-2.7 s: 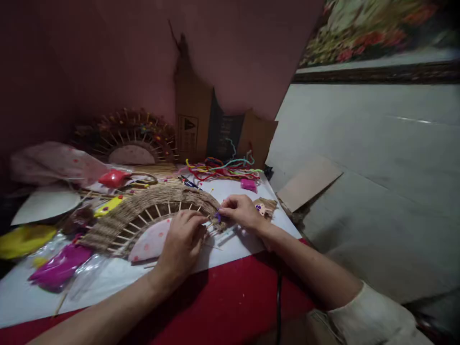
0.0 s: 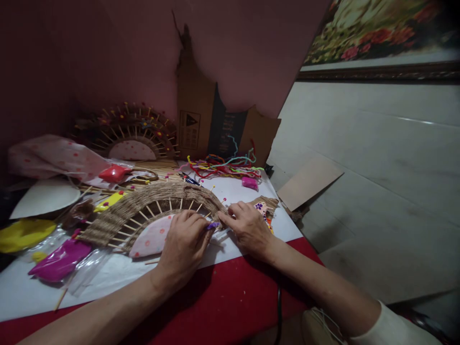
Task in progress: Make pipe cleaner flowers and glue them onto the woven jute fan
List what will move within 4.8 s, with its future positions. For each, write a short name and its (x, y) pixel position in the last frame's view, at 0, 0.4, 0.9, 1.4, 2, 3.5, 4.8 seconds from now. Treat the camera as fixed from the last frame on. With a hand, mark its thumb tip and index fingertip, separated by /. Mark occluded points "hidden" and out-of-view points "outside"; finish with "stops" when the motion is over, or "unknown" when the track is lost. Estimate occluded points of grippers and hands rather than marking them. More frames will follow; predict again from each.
floral-patterned hot glue gun: (262, 211) (261, 214) (261, 217) (271, 217) (253, 220) (244, 214) (244, 213)
right hand: (226, 225)/(219, 215) (246, 210)/(233, 204) (261, 229)/(265, 215) (271, 232)/(269, 220) (249, 229)/(250, 246) (241, 218)/(242, 235) (241, 217)/(242, 235)

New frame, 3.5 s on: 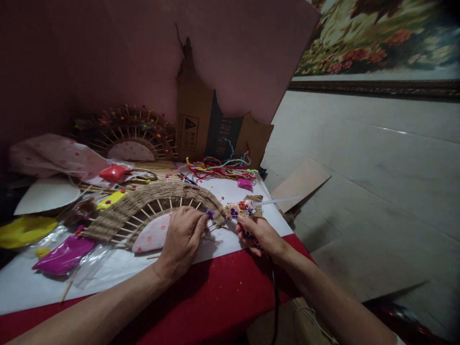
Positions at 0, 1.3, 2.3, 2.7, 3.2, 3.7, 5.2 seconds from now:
floral-patterned hot glue gun: (241, 211) (241, 210) (241, 210) (242, 209) (242, 209) (242, 209) (257, 219)
right hand: (238, 215)/(238, 231) (237, 214)/(239, 232) (238, 213)/(238, 230) (239, 212)/(238, 229) (240, 213)/(236, 228) (239, 213)/(239, 231) (265, 230)/(260, 221)

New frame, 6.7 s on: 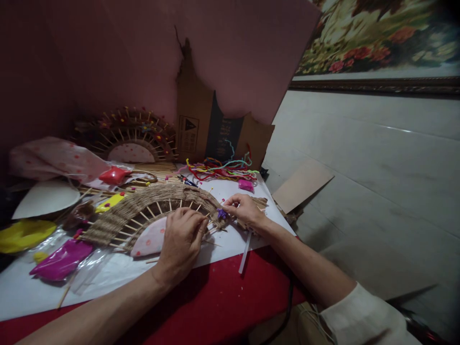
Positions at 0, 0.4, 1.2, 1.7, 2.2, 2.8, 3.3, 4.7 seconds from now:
right hand: (224, 208)/(224, 209) (223, 207)/(223, 208) (234, 218)/(222, 211) (227, 224)/(218, 215) (234, 197)/(232, 193) (223, 214)/(217, 192) (223, 214)/(218, 193) (227, 204)/(227, 185)

